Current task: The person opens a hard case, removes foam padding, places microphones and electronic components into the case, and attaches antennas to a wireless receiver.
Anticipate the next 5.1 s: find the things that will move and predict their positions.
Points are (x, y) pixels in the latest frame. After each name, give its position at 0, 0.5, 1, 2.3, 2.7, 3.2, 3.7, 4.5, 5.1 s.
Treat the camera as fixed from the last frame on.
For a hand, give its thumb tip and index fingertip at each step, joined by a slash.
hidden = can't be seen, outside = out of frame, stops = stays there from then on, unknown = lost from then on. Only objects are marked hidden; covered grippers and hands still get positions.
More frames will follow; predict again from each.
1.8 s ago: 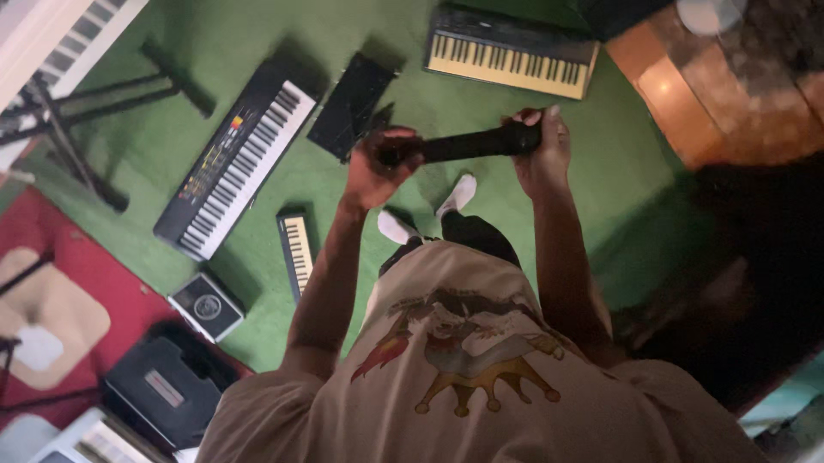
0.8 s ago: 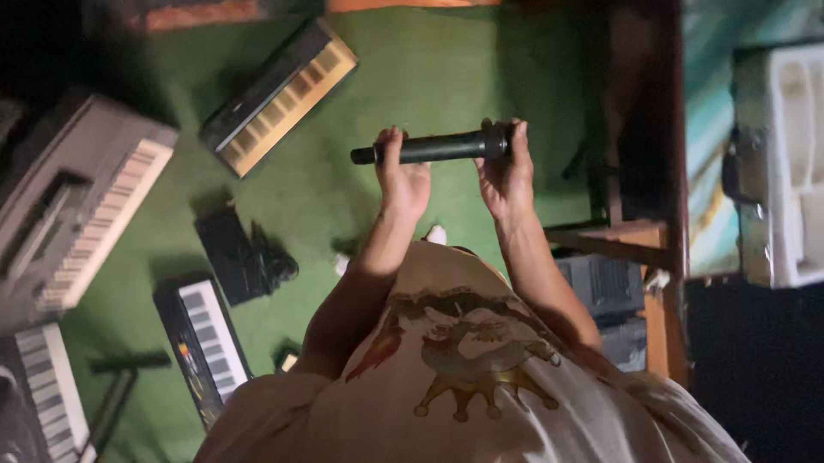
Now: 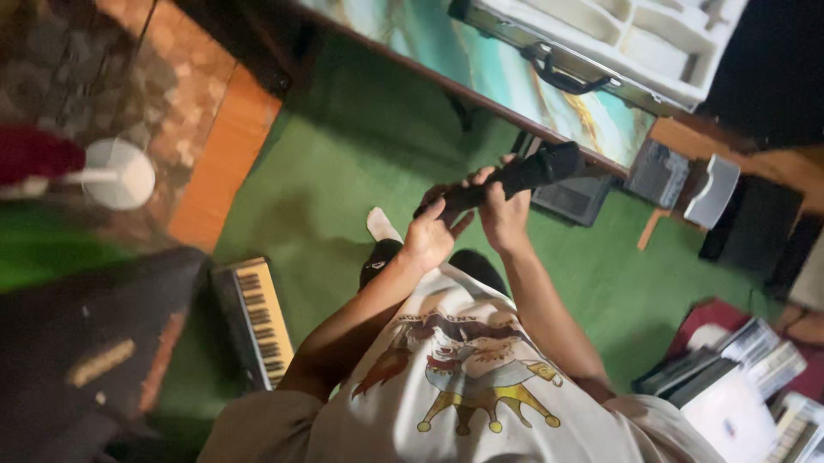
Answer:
black wireless microphone: (502, 181) (563, 130) (571, 16) outside outside (548, 5) stops
left hand: (440, 204)/(446, 189) (505, 132)/(512, 117) outside (515, 20)/outside (516, 40)/outside (515, 41)/outside (544, 57)/(543, 20) (464, 100)/(448, 80) (420, 287)/(398, 280)
right hand: (498, 188)/(505, 159) (565, 123)/(560, 117) (585, 46)/(591, 15) (576, 23)/(583, 5) (551, 37)/outside (552, 28)/outside (548, 34)/(550, 5) (479, 90)/(458, 72) (432, 277)/(408, 278)

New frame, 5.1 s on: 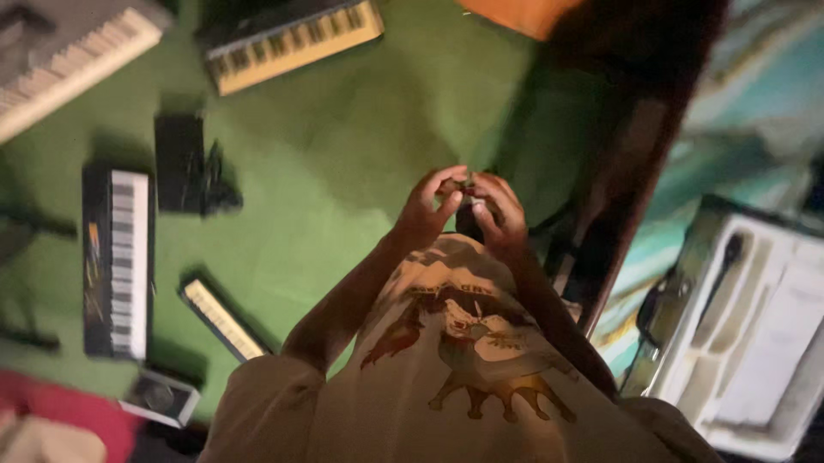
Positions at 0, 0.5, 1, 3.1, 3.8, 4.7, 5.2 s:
black wireless microphone: (214, 177) (214, 177) (214, 177) hidden (224, 178) (25, 142) outside
left hand: (462, 194)/(464, 169) (316, 201)/(296, 183) (196, 158)/(170, 149) unknown
right hand: (479, 205)/(476, 179) (331, 189)/(310, 177) (198, 144)/(178, 144) (235, 155)/(243, 153) (228, 144)/(222, 134) (34, 72)/(20, 57) outside

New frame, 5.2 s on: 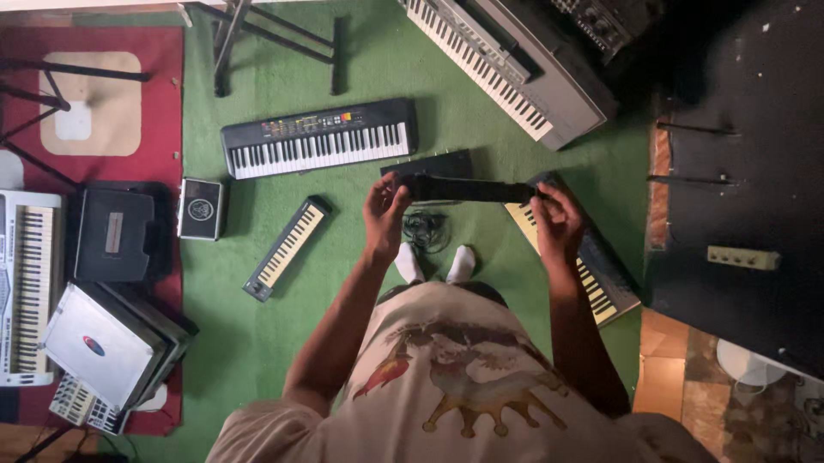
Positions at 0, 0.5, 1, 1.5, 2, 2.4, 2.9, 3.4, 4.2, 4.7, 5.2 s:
black wireless microphone: (466, 190) (431, 226) (452, 202) (463, 239) (528, 334) outside outside outside outside outside outside
left hand: (401, 193)/(395, 177) (408, 174)/(404, 157) (464, 212)/(444, 170) (467, 247)/(470, 225) (519, 335)/(533, 318) outside/(591, 457) outside outside outside outside outside
right hand: (532, 206)/(539, 190) (452, 247)/(441, 245) (451, 243)/(450, 225) (512, 247)/(520, 222) (566, 336)/(554, 305) outside outside outside outside outside outside

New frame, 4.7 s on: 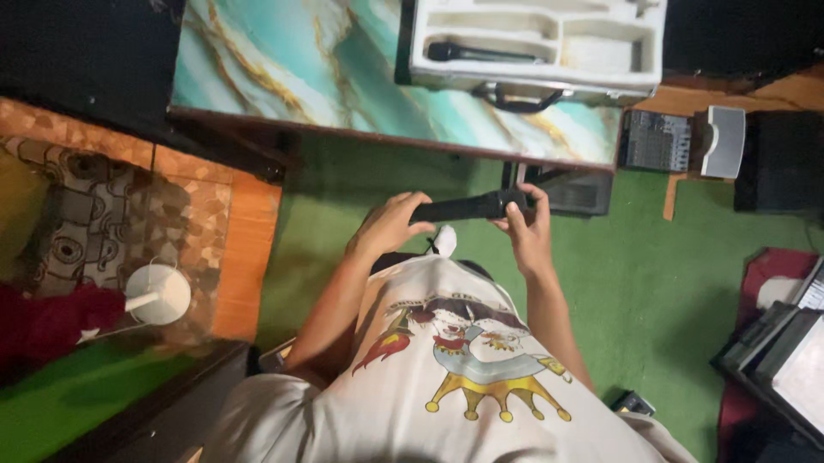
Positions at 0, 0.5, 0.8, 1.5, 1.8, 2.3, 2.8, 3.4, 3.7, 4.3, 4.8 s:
black wireless microphone: (466, 208) (487, 170) (488, 116) (494, 34) (497, 24) (490, 16) (498, 16) (500, 16) (499, 17) (484, 20) (484, 20)
left hand: (430, 228)/(424, 203) (439, 183)/(441, 157) (445, 129)/(448, 100) (457, 50)/(458, 18) (462, 37)/(461, 8) (461, 41)/(462, 16) (477, 48)/(480, 21) (489, 37)/(485, 8) (489, 35)/(486, 8) (483, 84)/(478, 62) (409, 228)/(398, 221)
right hand: (511, 207)/(521, 189) (534, 175)/(543, 163) (543, 123)/(553, 108) (544, 48)/(562, 31) (541, 44)/(560, 24) (539, 34)/(551, 9) (520, 42)/(529, 6) (519, 47)/(528, 12) (518, 50)/(525, 16) (502, 65)/(500, 47) (402, 221)/(393, 219)

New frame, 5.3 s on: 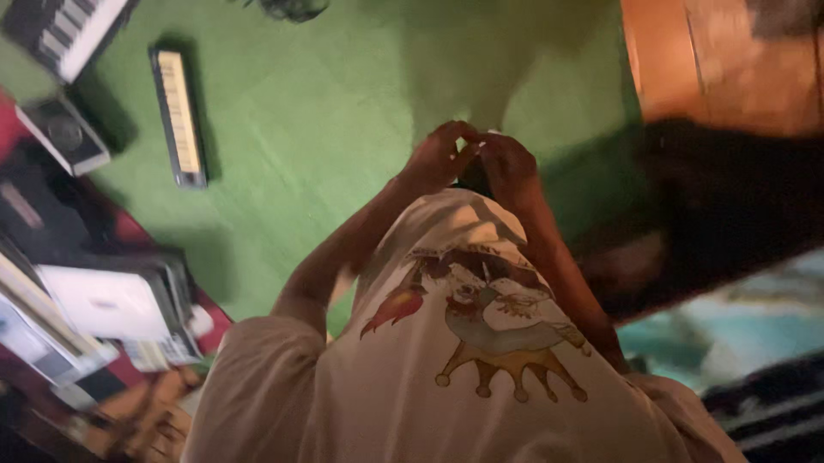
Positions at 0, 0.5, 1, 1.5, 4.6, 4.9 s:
left hand: (475, 146)/(477, 136) (437, 30)/(430, 12) outside outside outside/(254, 3) outside
right hand: (487, 147)/(480, 138) (440, 3)/(430, 1) outside outside outside outside

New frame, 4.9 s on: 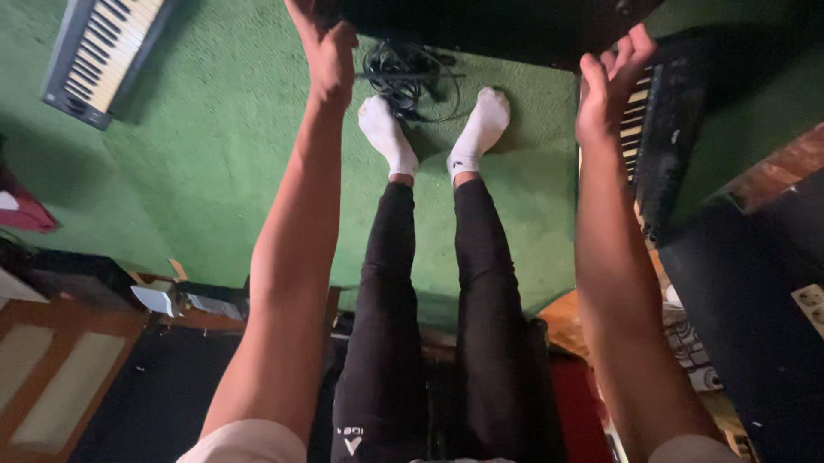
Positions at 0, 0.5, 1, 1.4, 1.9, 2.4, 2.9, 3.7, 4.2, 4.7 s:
black wireless receiver box: (474, 22) (494, 78) (500, 208) (507, 355) outside outside outside outside outside outside
left hand: (346, 34)/outside (333, 135)/(298, 77) (307, 258)/(267, 194) (277, 394)/(226, 333) outside outside outside outside outside outside
right hand: (587, 66)/(633, 32) (612, 132)/(685, 85) (618, 265)/(698, 227) (642, 386)/(743, 362) outside outside unknown

